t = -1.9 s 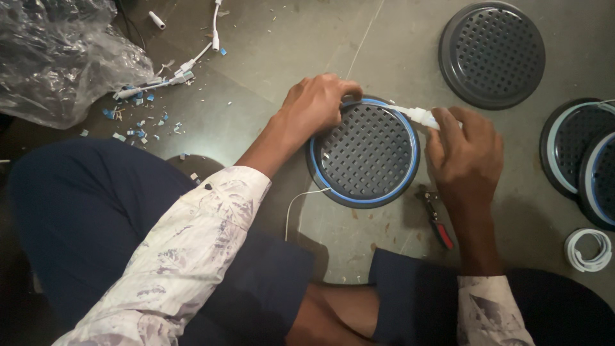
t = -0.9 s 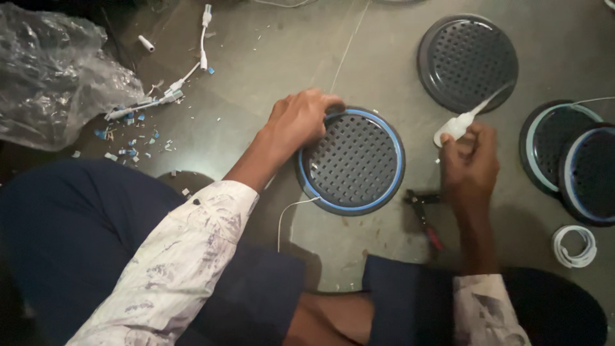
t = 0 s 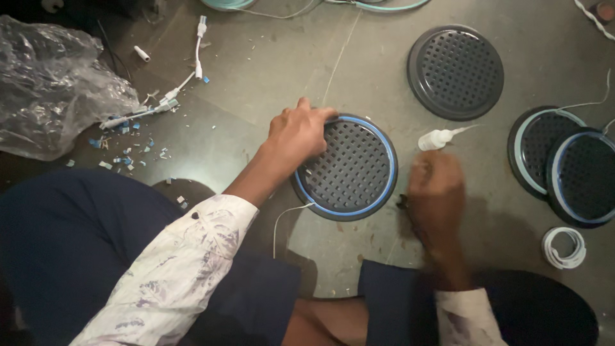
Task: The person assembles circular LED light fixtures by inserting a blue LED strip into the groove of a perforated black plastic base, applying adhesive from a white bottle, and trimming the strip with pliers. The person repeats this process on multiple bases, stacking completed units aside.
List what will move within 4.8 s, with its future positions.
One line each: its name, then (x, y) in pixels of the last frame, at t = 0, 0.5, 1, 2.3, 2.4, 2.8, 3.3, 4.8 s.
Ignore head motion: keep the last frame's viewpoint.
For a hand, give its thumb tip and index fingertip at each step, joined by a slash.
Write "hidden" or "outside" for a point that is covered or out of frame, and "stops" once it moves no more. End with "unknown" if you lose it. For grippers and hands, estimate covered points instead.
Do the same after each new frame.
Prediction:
black perforated base with blue LED strip: (345, 167) (338, 172) (337, 171) (338, 182) (337, 183) (340, 183) (339, 183) (341, 176)
left hand: (317, 140)/(335, 115) (325, 138)/(347, 117) (338, 134)/(340, 112) (335, 116)/(335, 116) (336, 116)/(335, 113) (320, 135)/(337, 128) (324, 173)/(335, 130) (321, 134)/(326, 124)
right hand: (420, 163)/(423, 161) (376, 177)/(388, 190) (409, 168)/(404, 159) (388, 158)/(391, 149) (386, 160)/(390, 153) (387, 167)/(382, 148) (374, 180)/(378, 150) (390, 173)/(393, 154)

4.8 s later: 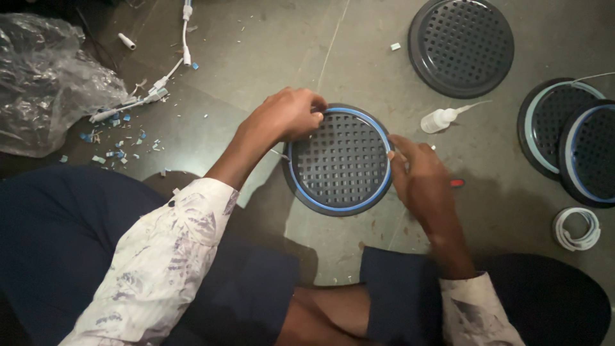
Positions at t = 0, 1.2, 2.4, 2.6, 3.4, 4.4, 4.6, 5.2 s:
red-handled pliers: (454, 183) (454, 183) (412, 156) (412, 142) (381, 136) (388, 136) stops
left hand: (317, 117)/(323, 107) (312, 110)/(309, 101) (331, 135)/(337, 125) (348, 131)/(343, 123) (371, 117)/(369, 114) (375, 118)/(375, 124) stops
right hand: (390, 155)/(393, 136) (408, 206)/(433, 181) (402, 159)/(406, 140) (405, 152)/(412, 138) (379, 148)/(385, 145) (380, 136)/(389, 143) (381, 135)/(389, 148) (386, 137)/(397, 149)

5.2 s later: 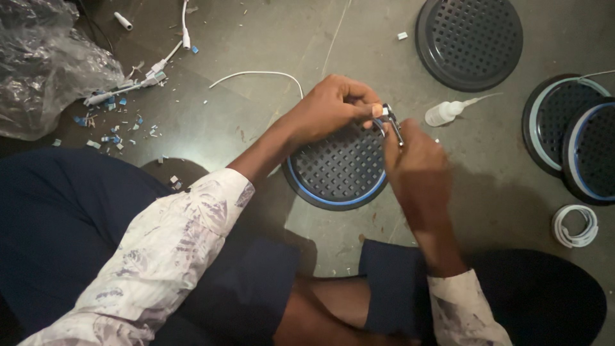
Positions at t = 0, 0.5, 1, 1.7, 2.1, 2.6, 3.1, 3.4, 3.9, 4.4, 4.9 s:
red-handled pliers: (394, 128) (390, 131) (397, 129) (401, 174) (391, 186) stops
left hand: (379, 111)/(380, 118) (376, 117)/(378, 124) (376, 117)/(374, 124) (322, 108)/(336, 98) (310, 103)/(324, 97) (309, 104)/(322, 97) (310, 106)/(321, 99) (309, 104)/(327, 92) (314, 107)/(336, 96) (310, 110)/(334, 97) (308, 111)/(335, 98)
right hand: (388, 129)/(399, 142) (383, 136)/(392, 123) (387, 128)/(392, 146) (400, 153)/(426, 153) (390, 152)/(392, 129) (389, 149)/(384, 124) (388, 144)/(383, 124) (388, 147)/(383, 124) (391, 142)/(378, 118) (422, 137)/(437, 137) (431, 114)/(439, 104)

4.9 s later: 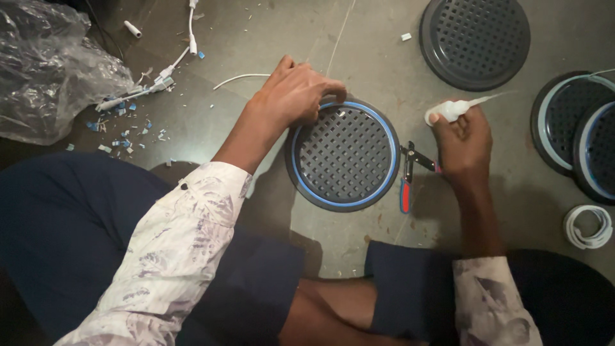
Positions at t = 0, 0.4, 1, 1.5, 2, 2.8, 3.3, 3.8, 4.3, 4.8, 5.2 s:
white glue bottle: (446, 112) (412, 119) (385, 119) (380, 117) (394, 120) (400, 119) (418, 122) (430, 133) (427, 136) (428, 136) (463, 122)
right hand: (435, 115)/(442, 104) (405, 130)/(415, 109) (383, 130)/(390, 109) (381, 127)/(384, 107) (393, 133)/(402, 110) (397, 131)/(407, 113) (416, 131)/(425, 119) (425, 142)/(436, 130) (420, 144)/(432, 133) (423, 143)/(434, 131) (453, 132)/(467, 120)

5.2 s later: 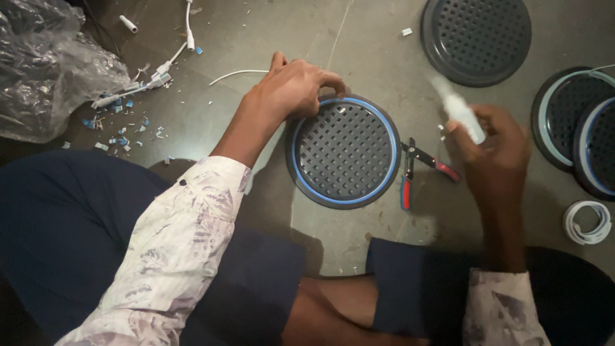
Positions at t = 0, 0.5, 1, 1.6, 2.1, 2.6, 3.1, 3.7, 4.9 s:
black perforated base with blue LED strip: (344, 151) (343, 151) (341, 151) (340, 152) (342, 156) (338, 156) (333, 152) (341, 154) outside
white glue bottle: (463, 117) (443, 109) (437, 122) stops
left hand: (309, 105)/(341, 97) (310, 110)/(337, 97) (309, 113)/(337, 96) (307, 114)/(335, 99) (318, 88)/(332, 77) (281, 138)/(268, 141) (297, 144)/(263, 145) (279, 146)/(272, 126) (234, 112)/(285, 121)
right hand: (454, 127)/(469, 115) (433, 115)/(443, 109) (441, 130)/(467, 121) (391, 139)/(388, 126) (394, 139)/(392, 129) (387, 142)/(391, 136) (383, 141)/(395, 139) (386, 178)/(409, 161) outside

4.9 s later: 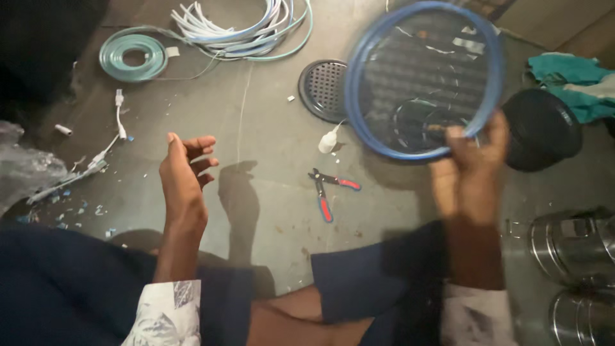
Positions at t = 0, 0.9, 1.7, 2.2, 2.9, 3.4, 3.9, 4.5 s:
black perforated base with blue LED strip: (424, 82) (478, 163) (457, 159) stops
bare black perforated base: (327, 90) (327, 90) (338, 86) (334, 88) outside (241, 179) (223, 193) (219, 187)
left hand: (168, 138)/(208, 144) (206, 128)/(232, 140) (218, 130)/(239, 148) (226, 133)/(247, 152) (210, 129)/(232, 139) (169, 121)/(172, 118) (233, 58)/(231, 43) (246, 59)/(242, 51)
right hand: (452, 133)/(480, 97) (489, 179)/(495, 179) (353, 100)/(365, 120) (344, 105)/(373, 108) (373, 42)/(409, 14) (269, 169)/(280, 157) (261, 187)/(271, 170) (261, 177)/(271, 162)

